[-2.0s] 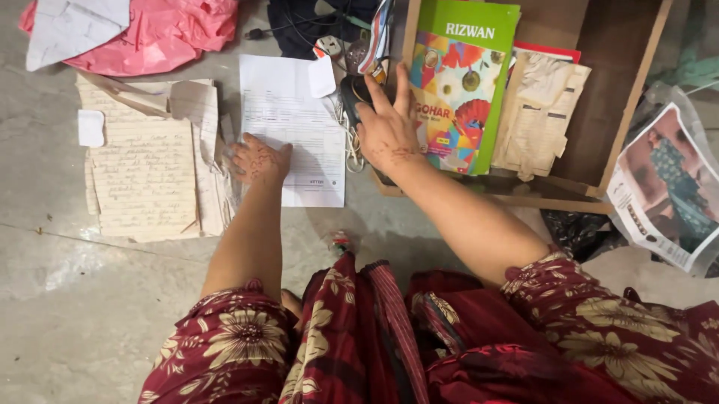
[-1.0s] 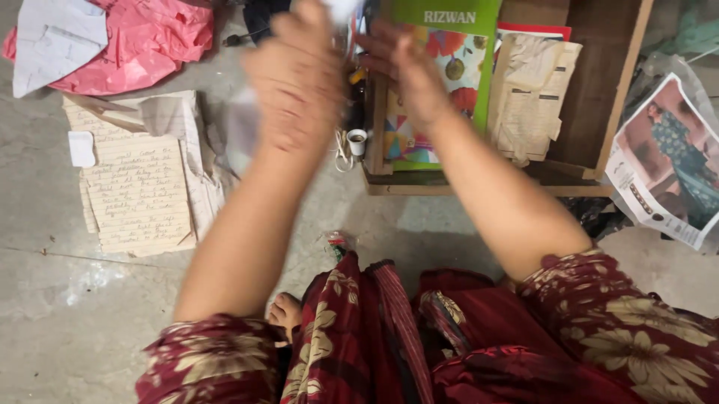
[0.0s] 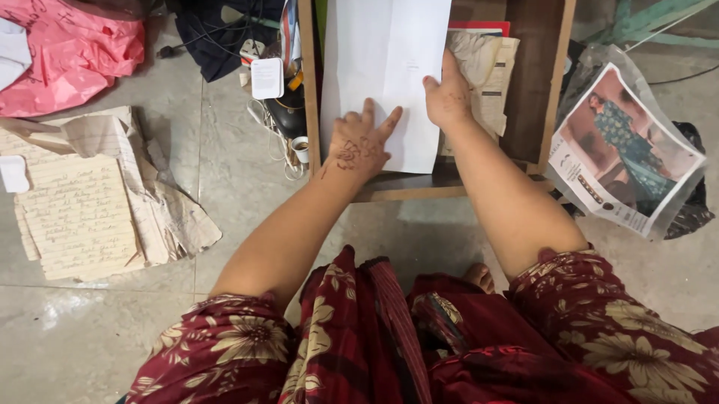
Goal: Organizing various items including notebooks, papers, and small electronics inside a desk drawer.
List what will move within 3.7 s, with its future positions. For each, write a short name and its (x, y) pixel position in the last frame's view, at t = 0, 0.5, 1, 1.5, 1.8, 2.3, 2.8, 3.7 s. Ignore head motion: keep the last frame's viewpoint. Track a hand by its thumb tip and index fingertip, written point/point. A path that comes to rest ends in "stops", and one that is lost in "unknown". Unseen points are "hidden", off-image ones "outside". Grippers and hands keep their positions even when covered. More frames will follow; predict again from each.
white printed sheet of paper: (384, 73) (395, 75) (390, 71) (415, 70) (428, 78) stops
yellowed handwritten papers: (79, 202) (79, 202) (79, 202) (79, 202) (79, 202) (103, 162) (117, 146) (127, 135)
left hand: (386, 160)/(398, 111) (388, 153)/(389, 99) (373, 157)/(373, 104) (366, 128)/(368, 122) (254, 122)/(259, 116) (118, 195)/(69, 188) (212, 165)/(189, 157) (132, 147)/(127, 141)
right hand: (428, 77)/(437, 44) (436, 73)/(439, 56) (374, 111)/(383, 73) (376, 81)/(375, 55) (287, 80)/(274, 60) (208, 142)/(230, 120) (211, 155)/(227, 150) (206, 97)/(239, 59)

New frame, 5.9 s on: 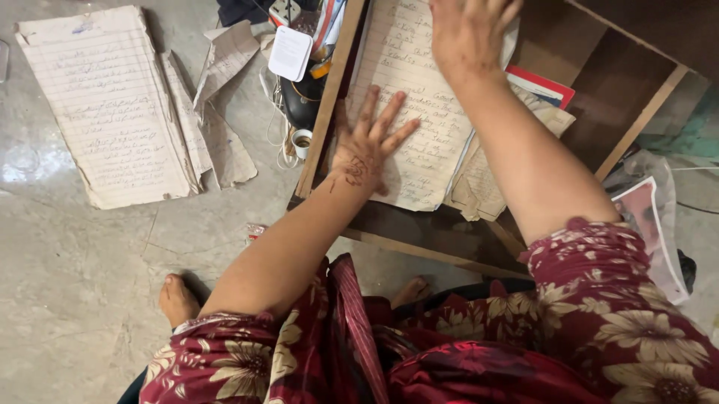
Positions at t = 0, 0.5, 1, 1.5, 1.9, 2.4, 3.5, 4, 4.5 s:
yellowed handwritten papers: (421, 101) (415, 106) (436, 134) (436, 134) (436, 134) (436, 134) hidden hidden hidden
white lined notebook without cover: (103, 107) (103, 107) (103, 107) (196, 128) (152, 135) (228, 129) (428, 125) (423, 131) (446, 157)
left hand: (389, 196)/(420, 118) (369, 204)/(409, 128) (327, 156)/(345, 151) (161, 140)/(145, 122) (179, 123)/(154, 120) (104, 36)/(193, 20) (407, 181)/(421, 111) (393, 150)/(399, 118) (323, 124)/(336, 109)
right hand: (434, 7)/outside (412, 52)/outside (377, 85)/(377, 65) (234, 137)/(254, 120) (193, 151)/(205, 132) (356, 97)/(310, 54) (410, 143)/(418, 97) (402, 126)/(422, 85) (364, 105)/(378, 52)

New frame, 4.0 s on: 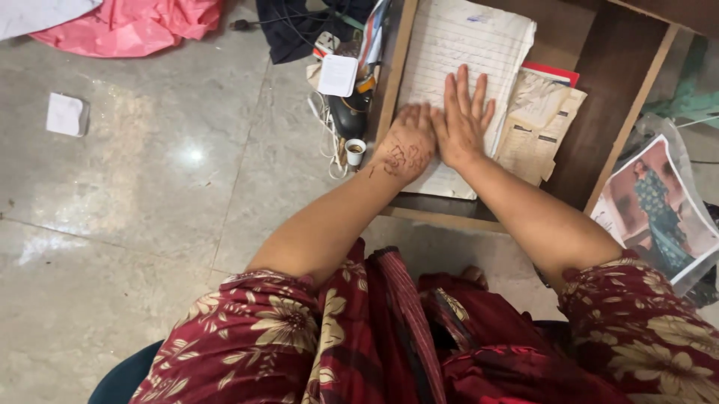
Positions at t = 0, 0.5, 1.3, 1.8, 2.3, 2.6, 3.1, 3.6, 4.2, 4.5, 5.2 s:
white lined notebook without cover: (458, 95) (491, 96) stops
black wired computer mouse: (348, 114) (348, 114) (341, 118) (338, 120) (444, 45) (508, 45) outside (703, 32) (677, 112) outside (577, 131)
white rounded square card: (337, 75) (337, 75) (341, 72) (308, 95) stops
left hand: (421, 138)/(426, 105) (356, 114)/(368, 101) (345, 123)/(342, 105) (351, 133)/(308, 89) (420, 4)/outside outside (429, 12)/outside (478, 70)/(475, 65) (483, 135)/(505, 109) (465, 53)/(445, 47) (504, 105)/(484, 82)
right hand: (429, 113)/(447, 74) (394, 94)/(407, 44) (395, 95)/(394, 58) (393, 94)/(394, 61) (434, 21)/(407, 13) (462, 91)/(442, 30) (519, 1)/outside (521, 111)/(518, 55) (500, 143)/(488, 85) (503, 193)/(466, 112) (500, 172)/(503, 131)

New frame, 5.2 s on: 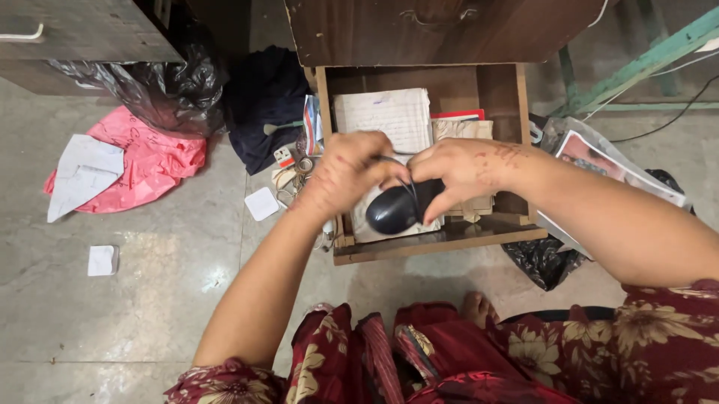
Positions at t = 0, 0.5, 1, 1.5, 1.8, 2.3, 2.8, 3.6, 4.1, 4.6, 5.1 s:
black wired computer mouse: (402, 206) (409, 112) (383, 211) (383, 133) (394, 198) (404, 113) (467, 62) (448, 85) (377, 146) (424, 143) (421, 165)
left hand: (405, 174)/(386, 160) (392, 183)/(398, 185) (318, 130)/(321, 122) (370, 182)/(376, 181) (359, 168)/(366, 161) (347, 163)/(364, 152) (303, 145)/(316, 119) (152, 204)/(151, 199) (364, 152)/(367, 142) (291, 165)/(290, 158) (364, 155)/(361, 136)
right hand: (431, 224)/(424, 189) (422, 137)/(398, 104) (419, 220)/(370, 193) (398, 158)/(390, 102) (423, 208)/(410, 189) (414, 148)/(401, 90) (520, 45)/(446, 71) (487, 72)/(453, 83) (419, 141)/(393, 130) (426, 152)/(427, 124) (357, 161)/(362, 137)

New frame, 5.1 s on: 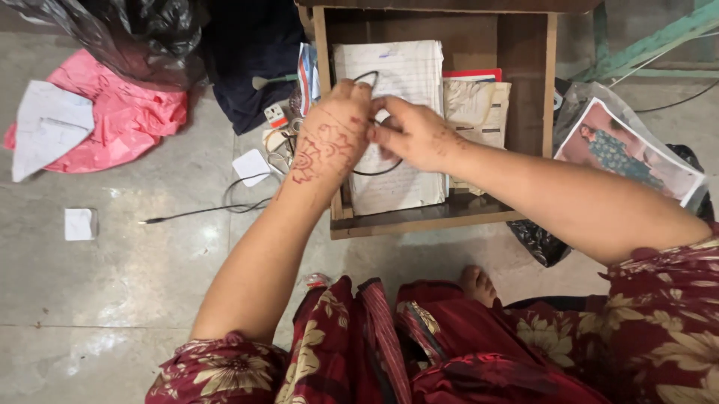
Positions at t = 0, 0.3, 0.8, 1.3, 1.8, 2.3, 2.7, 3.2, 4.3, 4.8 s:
black wired computer mouse: (444, 139) (444, 161) (444, 161) (444, 161) (444, 161) (444, 161) (444, 161) (444, 161) (414, 61) (404, 72)
left hand: (372, 124)/(369, 102) (339, 98)/(328, 105) (390, 129)/(376, 129) (351, 114)/(348, 109) (330, 112)/(347, 86) (349, 107)/(361, 87) (374, 102)/(367, 96) (173, 27)/(216, 78) (379, 114)/(430, 122) (375, 115)/(375, 108)
right hand: (364, 130)/(369, 104) (491, 33)/(482, 47) (420, 144)/(380, 113) (474, 57)/(465, 55) (493, 129)/(450, 89) (390, 114)/(384, 103) (399, 96)/(402, 86) (461, 85)/(470, 71) (451, 119)/(415, 62) (419, 113)/(411, 43)

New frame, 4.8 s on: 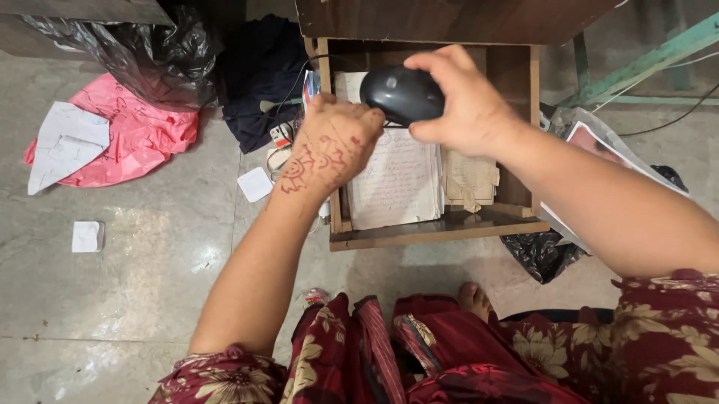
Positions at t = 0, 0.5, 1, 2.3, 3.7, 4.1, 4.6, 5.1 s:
black wired computer mouse: (402, 94) (538, 22) (405, 135) (396, 77) (440, 78) (384, 204) (413, 103) (404, 90)
left hand: (375, 133)/(375, 126) (316, 119)/(325, 118) (373, 170)/(344, 175) (378, 140)/(389, 140) (384, 184)/(347, 187) (348, 114)/(310, 123) (389, 161)/(365, 167) (396, 153)/(388, 159)
right hand: (417, 132)/(409, 66) (539, 75)/outside (425, 155)/(399, 103) (437, 144)/(427, 79) (443, 103)/(426, 89) (420, 202)/(393, 202) (428, 132)/(408, 92) (419, 143)/(404, 83)

